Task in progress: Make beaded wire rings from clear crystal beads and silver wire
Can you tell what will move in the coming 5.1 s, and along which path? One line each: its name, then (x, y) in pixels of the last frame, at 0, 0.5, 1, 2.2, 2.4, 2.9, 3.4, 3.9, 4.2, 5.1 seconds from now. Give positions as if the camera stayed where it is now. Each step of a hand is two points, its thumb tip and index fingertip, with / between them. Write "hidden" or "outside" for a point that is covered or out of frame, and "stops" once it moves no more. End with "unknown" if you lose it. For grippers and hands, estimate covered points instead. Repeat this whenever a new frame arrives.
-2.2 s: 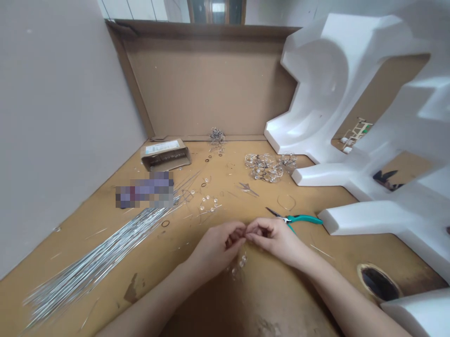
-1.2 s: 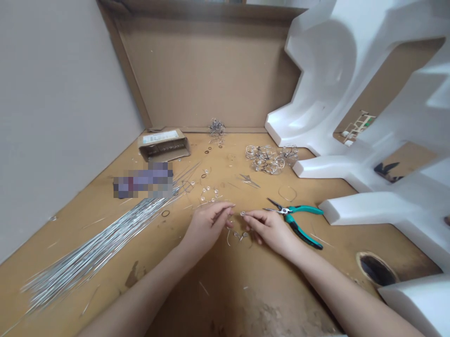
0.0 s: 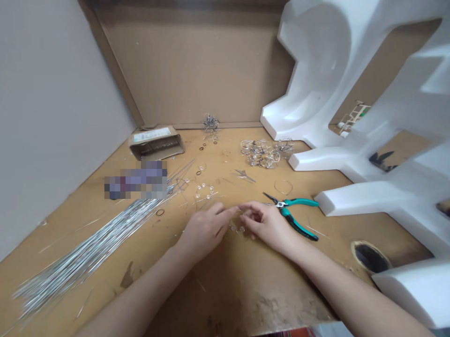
beaded silver wire ring: (237, 226) (238, 225) (234, 225) (226, 231) (224, 230) (227, 235) (228, 236) (226, 232) stops
teal-handled needle-nose pliers: (284, 206) (284, 206) (284, 206) (284, 206) (284, 207) (286, 207) (287, 205) (284, 215) (278, 229) (271, 237)
left hand: (228, 218)/(237, 211) (224, 221)/(238, 211) (230, 209)/(232, 214) (226, 204)/(226, 212) (228, 205)/(229, 213) (226, 203)/(231, 213) (227, 204)/(231, 216) (224, 201)/(229, 213) stops
right hand: (242, 218)/(237, 211) (244, 219)/(236, 211) (247, 220)/(234, 212) (288, 222)/(284, 201) (301, 234)/(291, 200) (303, 224)/(294, 208) (310, 212)/(287, 217) (302, 239)/(287, 225) (305, 251)/(286, 237) (286, 257)/(273, 246)

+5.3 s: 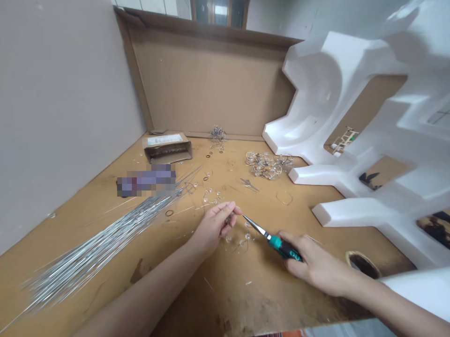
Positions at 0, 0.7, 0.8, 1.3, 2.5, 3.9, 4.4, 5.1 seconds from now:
beaded silver wire ring: (237, 232) (239, 237) (240, 236) (226, 229) (244, 227) (246, 237) (246, 237) (250, 239)
teal-handled needle-nose pliers: (275, 242) (278, 241) (280, 240) (289, 240) (272, 205) (259, 212) (284, 239) (280, 235)
left hand: (235, 203)/(240, 215) (237, 205)/(241, 217) (238, 206)/(241, 215) (231, 200)/(234, 207) (240, 209)/(243, 214) (247, 215)/(245, 224) (247, 217)/(245, 225) (250, 220)/(248, 223)
right hand: (289, 260)/(277, 251) (296, 258)/(280, 247) (298, 258)/(282, 245) (302, 262)/(294, 255) (261, 213)/(261, 209) (259, 221)/(255, 210) (291, 249)/(288, 243) (289, 245)/(286, 237)

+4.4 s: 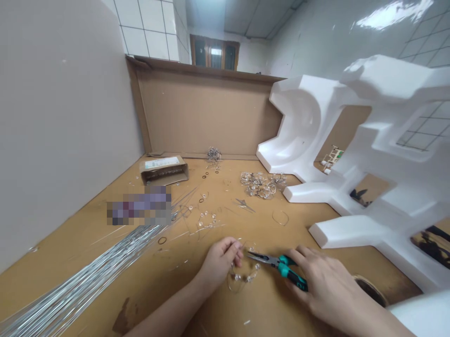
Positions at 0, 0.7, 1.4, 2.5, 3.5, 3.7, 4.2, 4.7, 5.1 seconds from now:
beaded silver wire ring: (243, 265) (247, 267) (247, 267) (251, 271) (248, 263) (249, 262) (239, 246) (243, 253) (239, 246)
teal-handled needle-nose pliers: (283, 265) (279, 261) (277, 263) (280, 265) (272, 247) (268, 241) (275, 250) stops
left hand: (243, 241)/(242, 251) (247, 245)/(245, 248) (248, 247)/(242, 247) (250, 250)/(243, 249) (245, 243)/(242, 243) (245, 242)/(242, 243) (234, 232)/(232, 233) (233, 233)/(234, 239) (229, 229)/(229, 233)
right hand: (291, 276)/(287, 269) (288, 272)/(285, 263) (285, 274)/(282, 259) (292, 276)/(284, 262) (274, 254)/(273, 240) (267, 250)/(266, 234) (245, 233)/(246, 244) (249, 231)/(245, 246) (250, 240)/(251, 245)

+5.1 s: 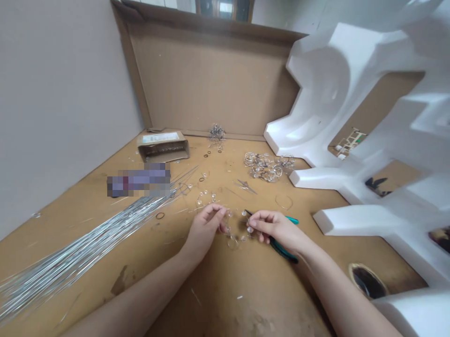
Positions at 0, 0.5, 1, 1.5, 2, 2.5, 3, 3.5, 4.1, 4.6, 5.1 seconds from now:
beaded silver wire ring: (238, 227) (243, 233) (245, 236) (239, 231) (244, 238) (239, 247) (236, 252) (236, 254) (235, 258) stops
left hand: (227, 210)/(227, 213) (235, 216)/(234, 222) (236, 221)/(234, 228) (230, 217)/(230, 223) (234, 222)/(233, 228) (239, 228)/(239, 235) (238, 229)/(235, 235) (236, 231)/(236, 236) (235, 213)/(239, 210) (244, 212)/(246, 218) (246, 212)/(242, 215)
right hand: (249, 222)/(250, 228) (251, 218)/(249, 220) (252, 220)/(250, 213) (255, 232)/(249, 212) (252, 224)/(251, 213) (252, 222)/(248, 216) (259, 188)/(260, 189) (249, 188)/(250, 182) (265, 198)/(262, 195) (257, 211)/(253, 214) (250, 215)/(250, 216)

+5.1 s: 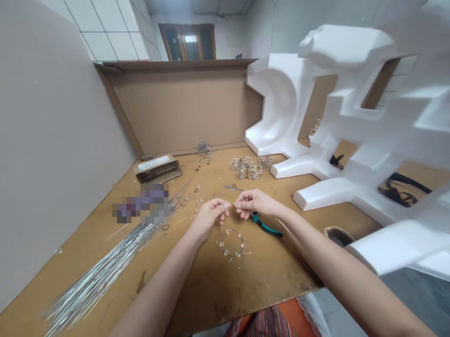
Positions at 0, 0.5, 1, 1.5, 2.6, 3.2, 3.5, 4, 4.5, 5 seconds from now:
teal-handled needle-nose pliers: (255, 217) (255, 217) (255, 217) (255, 217) (255, 217) (255, 214) (259, 211) (267, 207) (264, 207) (270, 205)
right hand: (235, 205)/(236, 208) (235, 209)/(238, 212) (235, 210)/(237, 210) (234, 214)/(237, 210) (236, 217)/(238, 215) (266, 232)/(260, 209) (268, 214)/(267, 206) (272, 201)/(264, 194) (271, 200)/(263, 196) (285, 206)/(280, 208)

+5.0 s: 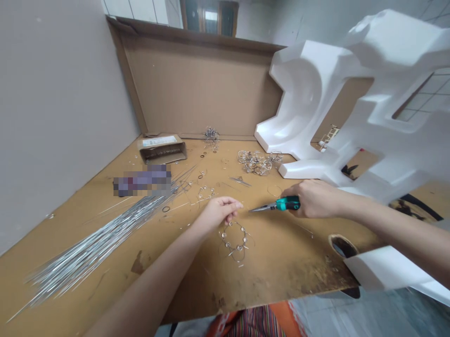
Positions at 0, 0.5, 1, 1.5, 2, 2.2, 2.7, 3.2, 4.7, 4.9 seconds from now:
teal-handled needle-nose pliers: (281, 204) (282, 193) (269, 204) (266, 206) (266, 207) (266, 207) (268, 206) (273, 219) (276, 213) (276, 213)
short silver wire pin: (242, 206) (234, 213) (235, 213) (235, 215) (234, 217) (235, 216) (236, 209) hidden hidden hidden
left hand: (245, 204)/(240, 208) (238, 208)/(231, 216) (237, 208)/(231, 214) (237, 210)/(232, 215) (238, 211)/(232, 217) (238, 211)/(233, 217) (236, 203)/(230, 213) (237, 203)/(232, 212) (232, 211)/(231, 214) (232, 215)/(230, 221)
right hand: (298, 208)/(292, 208) (290, 197)/(285, 185) (279, 199)/(271, 191) (278, 198)/(269, 193) (278, 198)/(267, 194) (278, 198)/(267, 195) (279, 208)/(273, 204) (278, 224)/(273, 210) (248, 203)/(249, 210) (245, 212)/(245, 218)

